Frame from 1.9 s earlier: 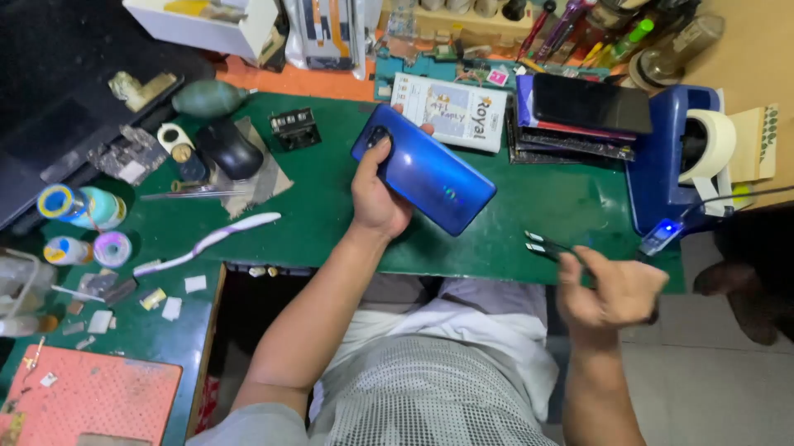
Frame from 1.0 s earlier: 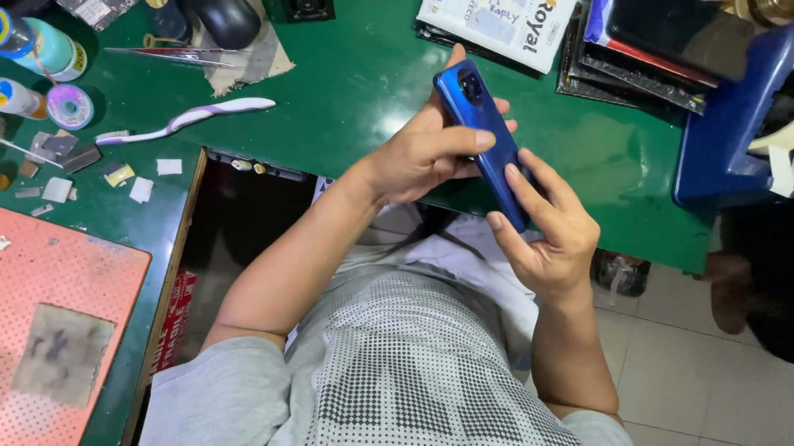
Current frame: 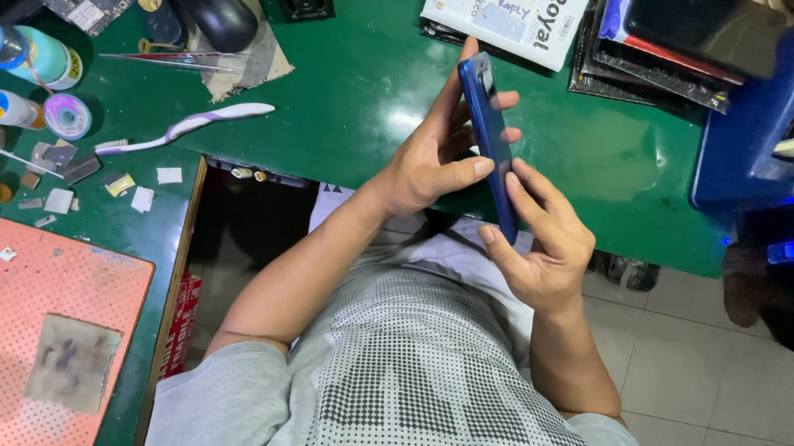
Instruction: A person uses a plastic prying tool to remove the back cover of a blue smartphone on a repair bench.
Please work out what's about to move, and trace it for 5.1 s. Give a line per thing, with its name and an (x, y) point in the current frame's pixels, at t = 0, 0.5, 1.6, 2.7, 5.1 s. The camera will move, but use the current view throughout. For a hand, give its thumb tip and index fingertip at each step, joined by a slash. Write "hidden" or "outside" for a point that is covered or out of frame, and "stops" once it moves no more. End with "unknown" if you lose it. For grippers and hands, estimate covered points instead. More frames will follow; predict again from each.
blue smartphone: (490, 146) (493, 146) (477, 151) (518, 153) hidden
left hand: (487, 162)/(466, 49) (496, 170)/(481, 46) (476, 180)/(468, 53) (484, 144)/(474, 112) outside
right hand: (485, 224)/(513, 181) (493, 213)/(506, 169) (480, 231)/(499, 174) (564, 157)/(602, 134) unknown

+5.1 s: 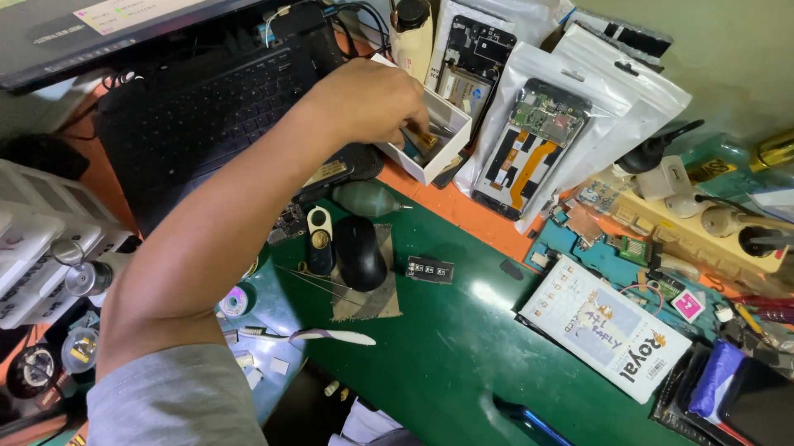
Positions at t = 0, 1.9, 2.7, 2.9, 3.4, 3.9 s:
blue smartphone: hidden (577, 437) outside outside outside outside
yellow plastic prying pick: hidden (425, 123) outside outside outside outside
left hand: (395, 141)/(416, 132) (411, 118)/(439, 102) outside outside outside outside

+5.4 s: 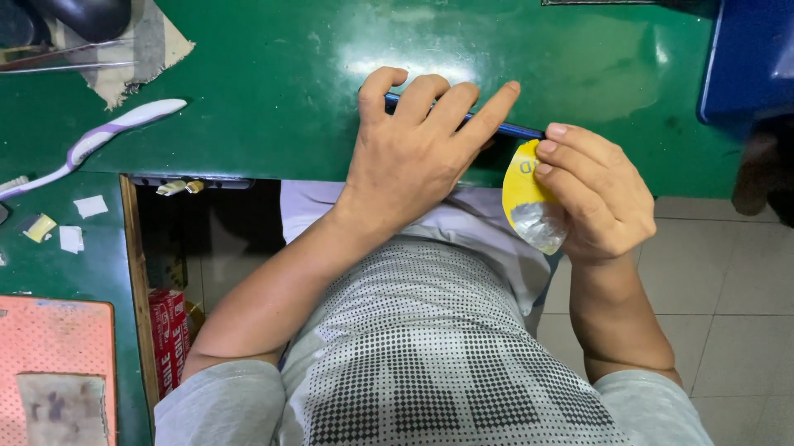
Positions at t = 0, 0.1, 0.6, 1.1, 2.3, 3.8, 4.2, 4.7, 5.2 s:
blue smartphone: (468, 123) (468, 121) (468, 120) (456, 115) (448, 78) (424, 73) (421, 70) (413, 59) (412, 58)
yellow plastic prying pick: (533, 196) (534, 196) (541, 192) (570, 190) (587, 99) (610, 119) (569, 106) (564, 118) (547, 125)
left hand: (469, 107)/(512, 88) (465, 107)/(513, 88) (470, 106)/(513, 94) (426, 122)/(385, 44) (483, 101)/outside (437, 70)/outside (458, 74)/outside (458, 70)/outside (462, 69)/outside
right hand: (547, 176)/(542, 166) (546, 172)/(543, 164) (554, 167)/(553, 162) (547, 171)/(563, 161) (509, 113)/(524, 113) (531, 128)/(539, 122) (502, 106)/(517, 99) (505, 100)/(517, 100) (498, 95)/(508, 95)

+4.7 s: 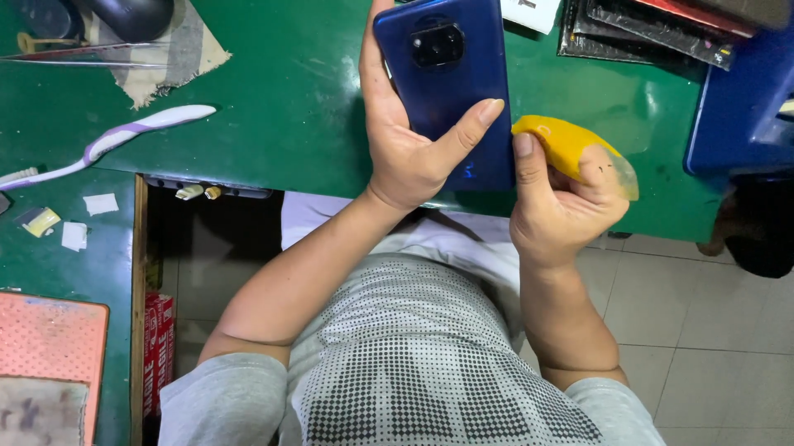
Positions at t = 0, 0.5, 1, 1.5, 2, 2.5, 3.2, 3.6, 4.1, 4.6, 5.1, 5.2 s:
blue smartphone: (449, 92) (448, 91) (449, 95) (448, 135) (450, 147) (440, 160) (448, 138) (448, 94) (444, 86) (438, 84) (444, 82) (446, 83)
yellow plastic prying pick: (576, 154) (560, 159) (555, 173) (502, 214) (508, 229) (515, 238) (548, 217) (602, 157) (578, 159) (620, 127) stops
left hand: (489, 105)/(385, 7) (493, 104)/(382, 6) (495, 111)/(385, 1) (474, 157)/(436, 128) (482, 173)/(447, 143) (488, 191)/(442, 157) (480, 160)/(443, 127) (460, 108)/(449, 58) (454, 113)/(435, 64) (445, 109)/(430, 60) (451, 107)/(439, 59) (454, 108)/(442, 60)
right hand: (526, 134)/(535, 135) (518, 129)/(527, 130) (521, 135)/(532, 137) (541, 185)/(530, 164) (541, 186)/(534, 174) (536, 209)/(523, 182) (552, 224)/(557, 171) (627, 154)/(617, 149) (582, 174)/(623, 131) (654, 170)/(673, 152) (762, 181)/outside (766, 183)/outside

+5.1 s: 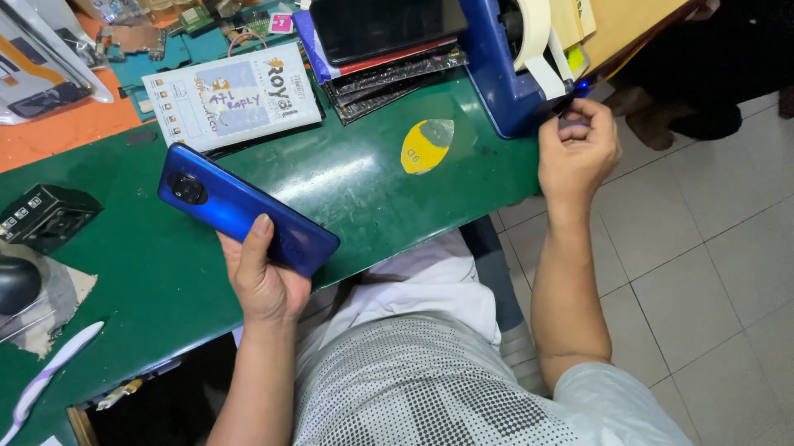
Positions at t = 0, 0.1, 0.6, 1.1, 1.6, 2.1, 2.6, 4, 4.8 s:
blue smartphone: (248, 209) (249, 209) (251, 210) (250, 210) (250, 210) (248, 209) (252, 203) (262, 211) (283, 212)
black plastic sheet with yellow lettering: hidden hidden hidden (647, 113) (571, 91) (581, 87) (591, 124) (480, 131) (395, 147)
left hand: (266, 221)/(234, 197) (267, 222)/(235, 197) (272, 222)/(233, 195) (270, 221)/(236, 190) (270, 218)/(236, 189) (271, 219)/(238, 191) (273, 214)/(243, 187) (300, 223)/(257, 200) (322, 231)/(279, 200)
right hand: (556, 122)/(575, 107) (560, 121)/(576, 107) (565, 121)/(561, 118) (686, 166)/(687, 156) (579, 135)/(591, 141) (603, 136)/(608, 145) (622, 170)/(652, 139) (453, 194)/(462, 180) (371, 209)/(385, 193)

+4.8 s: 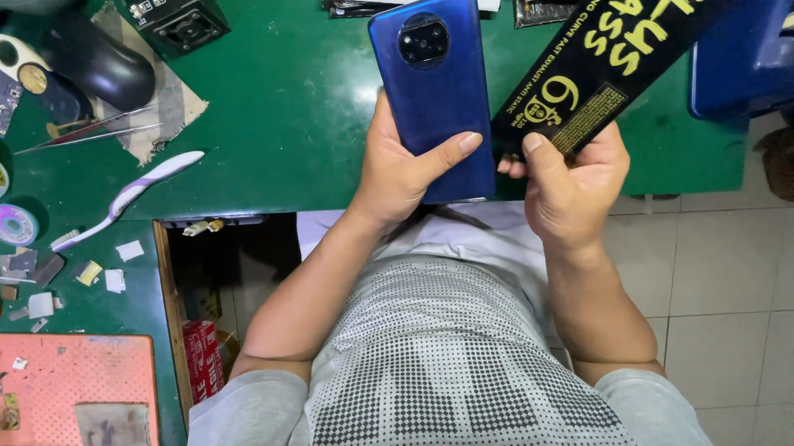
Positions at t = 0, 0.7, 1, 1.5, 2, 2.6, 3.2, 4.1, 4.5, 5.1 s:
blue smartphone: (434, 102) (411, 112) (390, 131) (388, 144) (387, 152) (423, 95) (377, 167) (392, 178) (403, 174) (391, 100)
black plastic sheet with yellow lettering: (604, 68) (513, 218) (470, 288) (483, 302) (477, 299) (627, 176) (470, 310) (485, 331) (517, 308) (616, 106)
left hand: (473, 141)/(431, 86) (454, 146)/(442, 123) (456, 161)/(409, 129) (457, 169)/(407, 138) (456, 174)/(406, 143) (467, 132)/(444, 104) (455, 183)/(396, 151) (464, 194)/(422, 167) (464, 191)/(421, 164) (410, 115)/(387, 81)
right hand: (531, 136)/(553, 123) (483, 158)/(505, 144) (477, 184)/(482, 178) (484, 195)/(487, 180) (479, 198)/(484, 182) (492, 127)/(513, 129) (479, 199)/(477, 191) (500, 201)/(482, 206) (495, 213)/(506, 201) (515, 165)/(515, 159)

